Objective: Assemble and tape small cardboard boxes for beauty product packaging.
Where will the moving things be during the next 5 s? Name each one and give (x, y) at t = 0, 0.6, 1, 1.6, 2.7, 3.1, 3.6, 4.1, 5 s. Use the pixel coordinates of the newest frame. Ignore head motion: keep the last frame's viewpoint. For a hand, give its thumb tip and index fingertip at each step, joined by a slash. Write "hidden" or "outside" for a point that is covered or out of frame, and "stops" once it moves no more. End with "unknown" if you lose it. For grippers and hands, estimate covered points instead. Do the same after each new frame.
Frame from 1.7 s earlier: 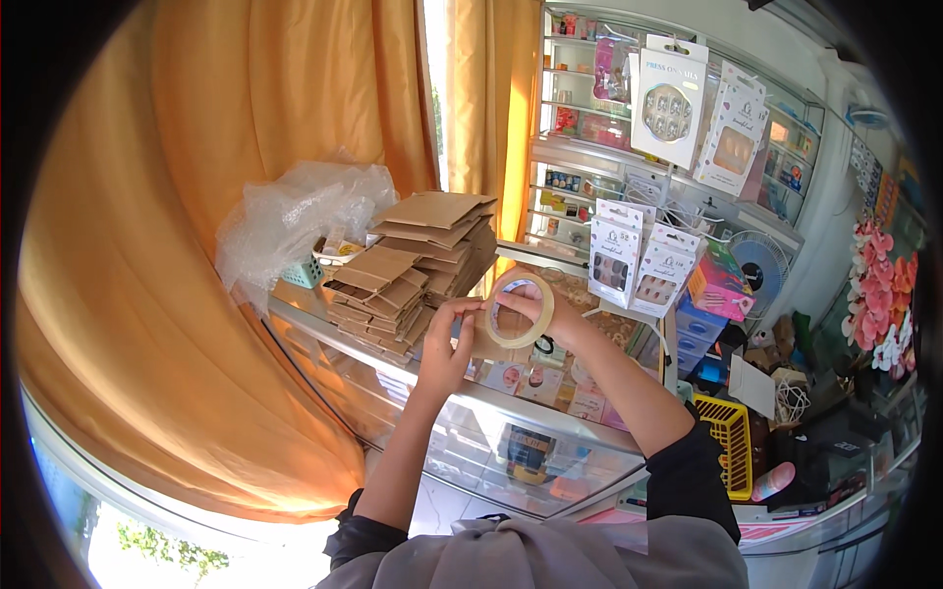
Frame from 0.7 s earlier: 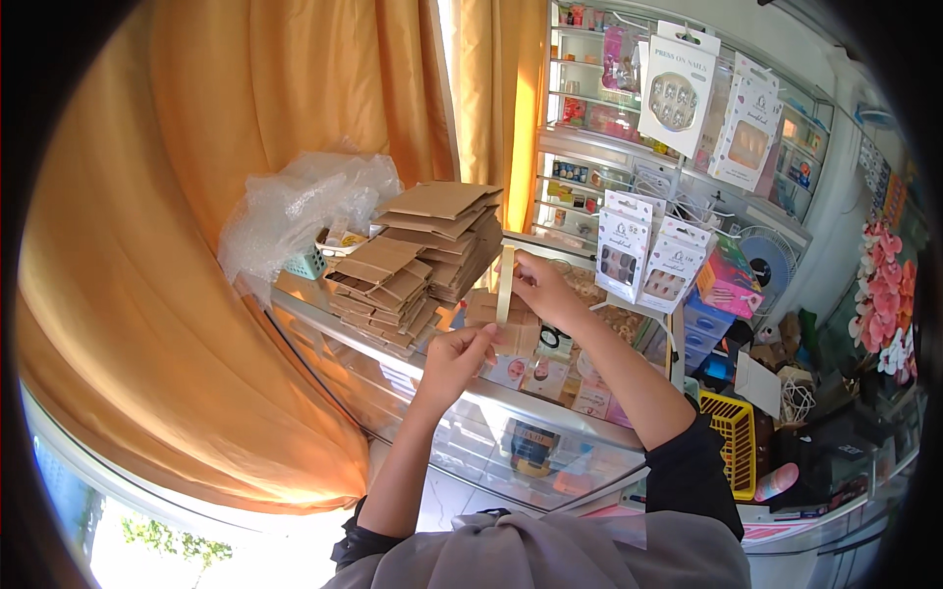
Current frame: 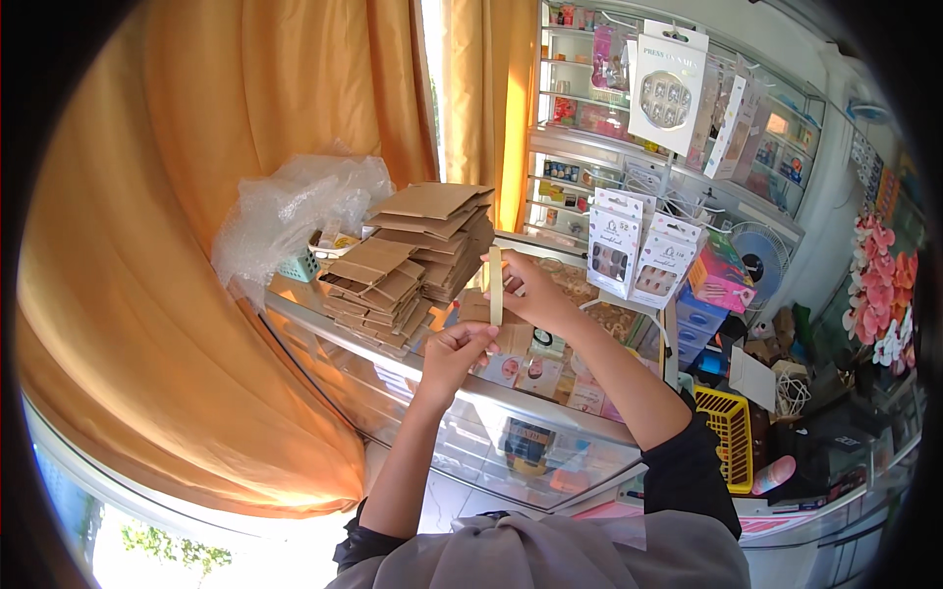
roll of clear tape: (495, 286) (494, 285) (493, 286) (491, 289) (491, 289) (493, 288) (497, 271) (495, 265) (496, 259)
left hand: (490, 329)/(496, 335) (489, 331)/(494, 334) (487, 330)/(492, 335) (478, 338)/(451, 328) (488, 337)/(483, 288) (492, 336)/(485, 295) (494, 333)/(482, 311) stops
right hand: (489, 292)/(486, 263) (497, 282)/(501, 256) (497, 282)/(500, 255) (496, 286)/(496, 256) (491, 282)/(496, 254) (489, 293)/(496, 256) (501, 271)/(505, 251) (504, 263)/(512, 252) (485, 296)/(488, 286)

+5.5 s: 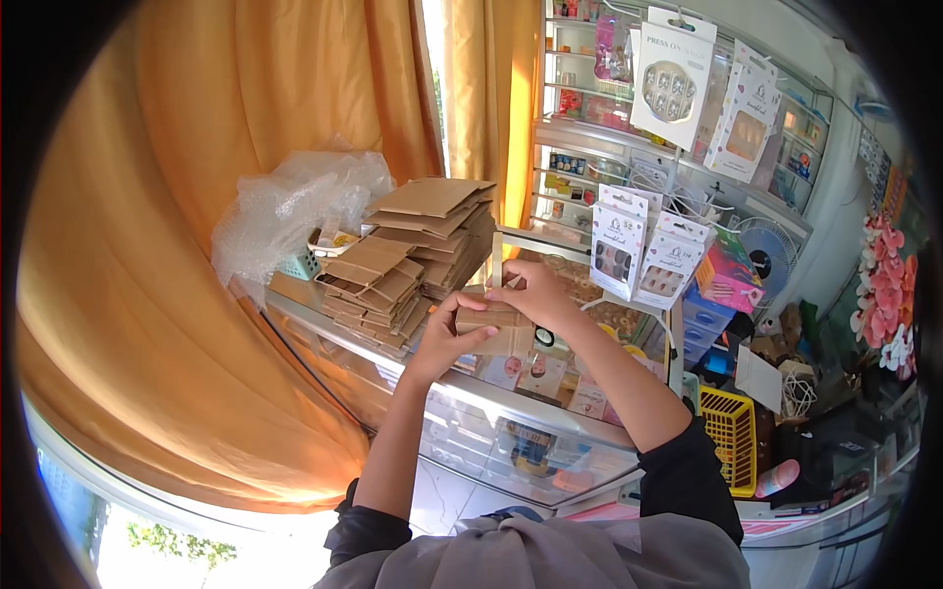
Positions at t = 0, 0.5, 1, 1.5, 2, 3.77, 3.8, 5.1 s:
roll of clear tape: (497, 261) (503, 265) (497, 271) (489, 280) stops
black-handled scissors: (544, 334) (544, 334) (544, 334) (544, 334) (546, 327) (557, 314) (556, 314) (566, 316)
left hand: (494, 333)/(481, 312) (492, 333)/(490, 317) (495, 321)/(489, 315) (499, 320)/(498, 312) (488, 305)/(490, 276) (495, 312)/(514, 262) stops
right hand: (488, 299)/(494, 288) (486, 292)/(495, 287) (491, 291)/(498, 294) (521, 274)/(533, 276) (549, 334)/(553, 311) (578, 326)/(569, 316) (577, 325)/(568, 315) (599, 335)/(588, 320)

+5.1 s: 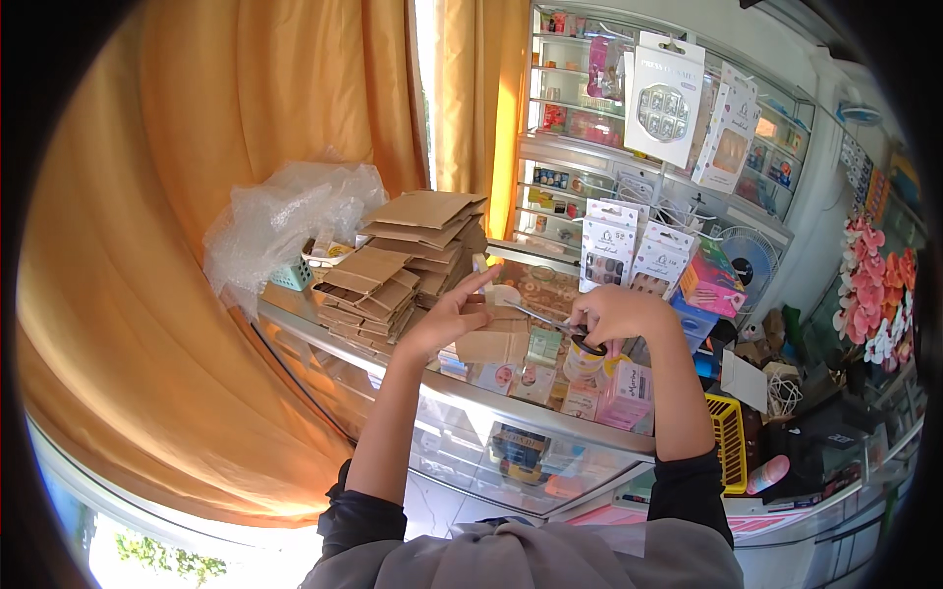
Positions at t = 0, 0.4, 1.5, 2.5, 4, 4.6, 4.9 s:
black-handled scissors: (557, 324) (543, 319) hidden (537, 339) stops
left hand: (488, 322)/(498, 271) (489, 320)/(491, 273) (488, 316)/(478, 262) (488, 317)/(479, 262) (476, 310)/(470, 262) (476, 311)/(463, 261) (473, 309)/(459, 263)
right hand: (589, 341)/(577, 328) (549, 327)/(550, 320) (487, 307)/(490, 306) (489, 302)/(500, 293) (484, 313)/(484, 297) (488, 323)/(481, 300) (486, 322)/(481, 299)

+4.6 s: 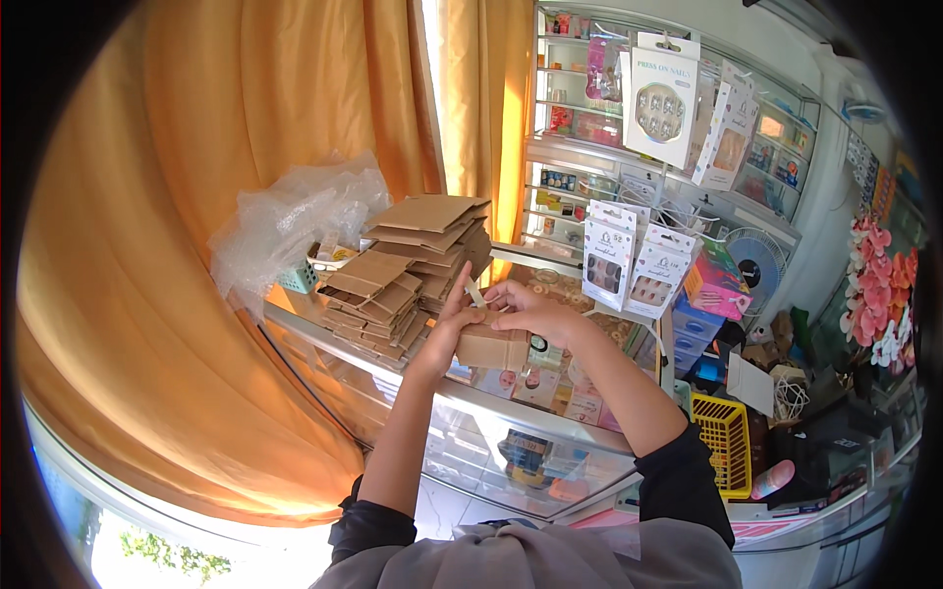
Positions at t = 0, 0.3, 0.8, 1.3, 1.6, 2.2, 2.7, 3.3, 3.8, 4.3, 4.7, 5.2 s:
small brown cardboard box: (492, 342) (491, 342) (489, 341) (489, 341) (489, 341) (487, 343) (484, 314) (503, 327) (492, 348) stops
left hand: (478, 314)/(466, 264) (475, 312)/(462, 266) (456, 304)/(454, 274) (457, 311)/(429, 282) (484, 346)/(478, 317) (480, 349)/(486, 319) (453, 306)/(461, 291) (496, 359)/(470, 293) (480, 369)/(471, 310) (478, 371)/(474, 326) stops
right hand: (489, 326)/(484, 303) (487, 325)/(483, 302) (485, 327)/(485, 307) (486, 325)/(490, 310) (486, 325)/(487, 310) (486, 324)/(486, 310) (514, 297)/(508, 278) (500, 345)/(505, 301) (506, 320)/(504, 307) (528, 341)/(520, 326) (526, 348)/(513, 314) (514, 346)/(510, 329)

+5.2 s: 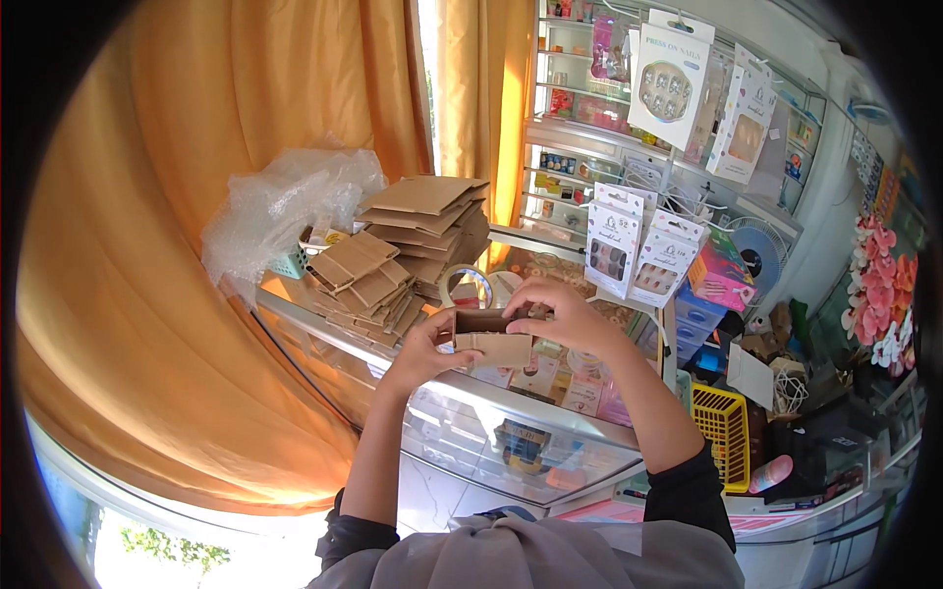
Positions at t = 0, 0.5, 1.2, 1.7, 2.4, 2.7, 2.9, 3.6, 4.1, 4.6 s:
left hand: (477, 360)/(473, 314) (478, 362)/(474, 312) (472, 369)/(471, 318) (477, 366)/(469, 296) (449, 321)/(458, 291) (451, 333)/(465, 301) (485, 347)/(475, 299) (486, 369)/(475, 310) (486, 370)/(471, 315) (482, 369)/(457, 287)
right hand: (515, 332)/(511, 315) (509, 350)/(506, 307) (512, 365)/(497, 305) (511, 370)/(495, 306) (510, 371)/(499, 310) (511, 370)/(501, 310) (513, 370)/(505, 311) (506, 372)/(505, 305) (503, 369)/(510, 322) (512, 329)/(512, 297)

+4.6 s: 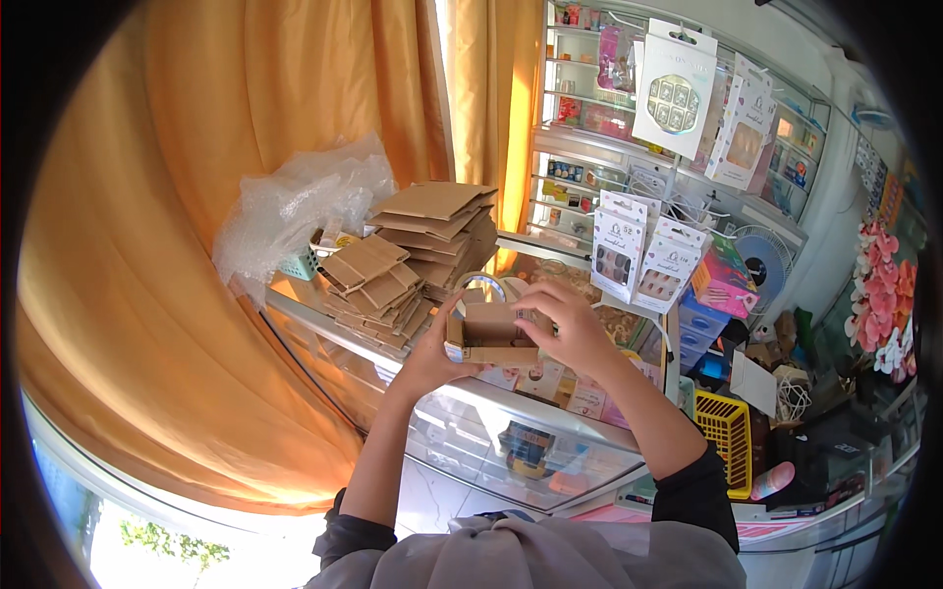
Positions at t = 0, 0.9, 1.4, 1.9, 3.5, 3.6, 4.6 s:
small peach bottle with white cap: hidden hidden hidden hidden (349, 252) (350, 252) (413, 206)
left hand: (487, 372)/(464, 291) (486, 370)/(458, 289) (458, 329)/(463, 300) (358, 224)/(366, 213) (332, 221)/(325, 216) (332, 222)/(326, 216) (363, 214)/(364, 188)
right hand: (518, 333)/(518, 302) (514, 328)/(516, 324) (502, 303)/(504, 296) (394, 205)/(398, 200) (338, 241)/(335, 241) (338, 241)/(335, 241) (410, 232)/(414, 200)

